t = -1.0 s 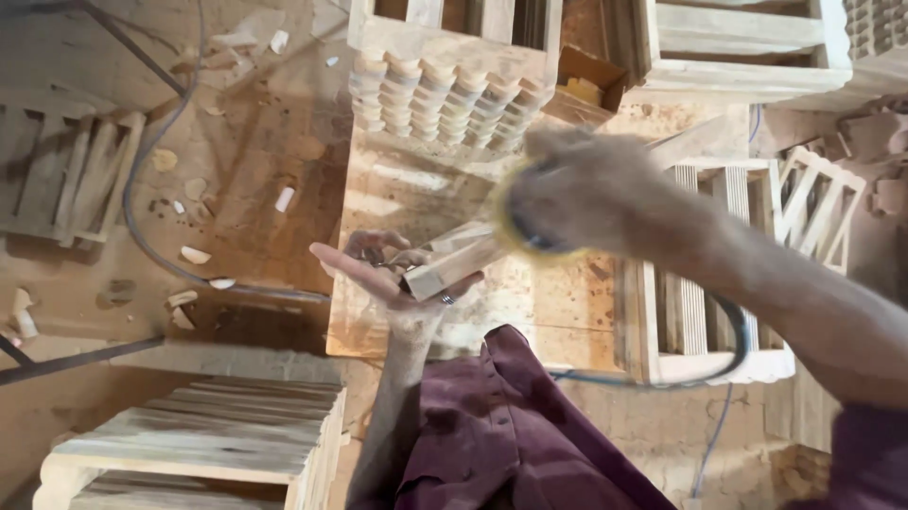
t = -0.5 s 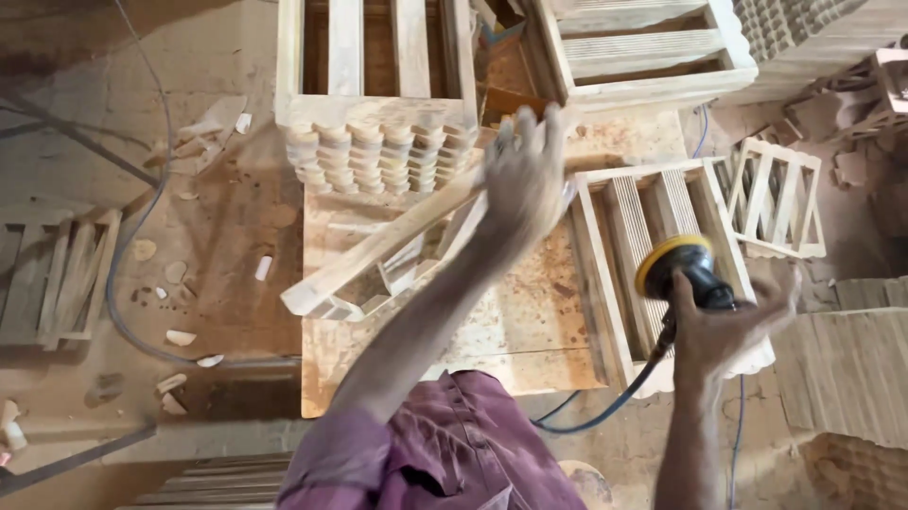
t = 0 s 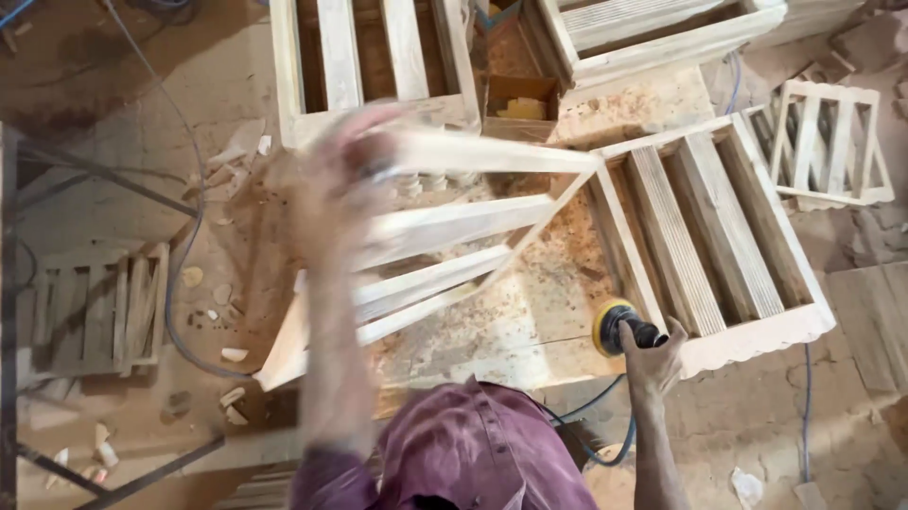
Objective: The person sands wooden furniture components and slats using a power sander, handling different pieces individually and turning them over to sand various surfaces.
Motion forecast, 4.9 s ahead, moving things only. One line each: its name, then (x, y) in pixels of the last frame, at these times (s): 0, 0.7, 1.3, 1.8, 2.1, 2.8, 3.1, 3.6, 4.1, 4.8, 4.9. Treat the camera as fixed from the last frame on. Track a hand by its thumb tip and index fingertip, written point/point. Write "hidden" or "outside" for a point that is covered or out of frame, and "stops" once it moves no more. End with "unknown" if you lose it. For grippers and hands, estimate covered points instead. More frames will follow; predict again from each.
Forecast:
black and yellow power sander with blue hose: (624, 330) (617, 146) (591, 155) (500, 175) (396, 221) (588, 169) (449, 218) (298, 305) (254, 333) (304, 299) (262, 329)
slatted wooden frame panel: (426, 248) (467, 221) (464, 217) (457, 218) (474, 196) (444, 227) (422, 243) (412, 251) (419, 253) (452, 237) (454, 238)
left hand: (391, 171)/(387, 125) (306, 269)/(315, 270) (308, 260)/(302, 254) (314, 267)/(312, 262) (310, 263)/(322, 267) (315, 279)/(319, 279) (315, 292)/(324, 299) (278, 330)/(308, 310) (334, 314)/(310, 308) (313, 316)/(332, 314) (325, 317)/(322, 309)
right hand: (623, 324)/(674, 318) (618, 125)/(636, 114) (600, 127)/(606, 120) (502, 153)/(508, 146) (400, 205)/(403, 200) (595, 145)/(603, 143) (443, 198)/(449, 188) (287, 301)/(287, 286) (251, 329)/(242, 314) (295, 293)/(297, 278) (264, 323)/(264, 315)

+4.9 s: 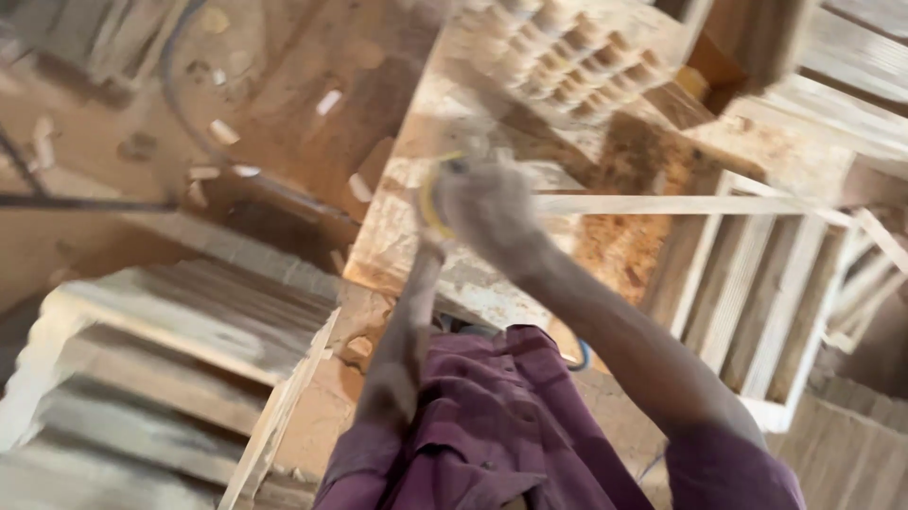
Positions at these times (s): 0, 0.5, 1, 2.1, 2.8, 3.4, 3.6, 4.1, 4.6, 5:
black and yellow power sander with blue hose: (448, 195) (768, 221) (697, 205) (645, 210) (656, 208) (596, 236) (584, 239) (709, 199) (614, 229) (668, 211)
slatted wooden frame panel: (617, 205) (603, 217) (611, 202) (746, 184) (745, 174) (714, 191) (711, 187) (723, 192) (720, 186) (710, 193)
left hand: (439, 195)/(436, 183) (426, 189)/(431, 191) (458, 183)/(465, 188) (618, 194)/(578, 208) (623, 191)/(582, 204) (621, 202)/(612, 194) (618, 204)/(607, 200) (621, 214)/(608, 208) (611, 228)/(587, 212) (612, 228)/(591, 212)
right hand: (455, 191)/(458, 182) (790, 191)/(794, 192) (697, 208)/(705, 207) (633, 205)/(687, 206) (652, 197)/(700, 195) (588, 230)/(628, 221) (570, 236)/(610, 225) (711, 199)/(731, 202) (611, 229)/(640, 231) (686, 204)/(686, 197)

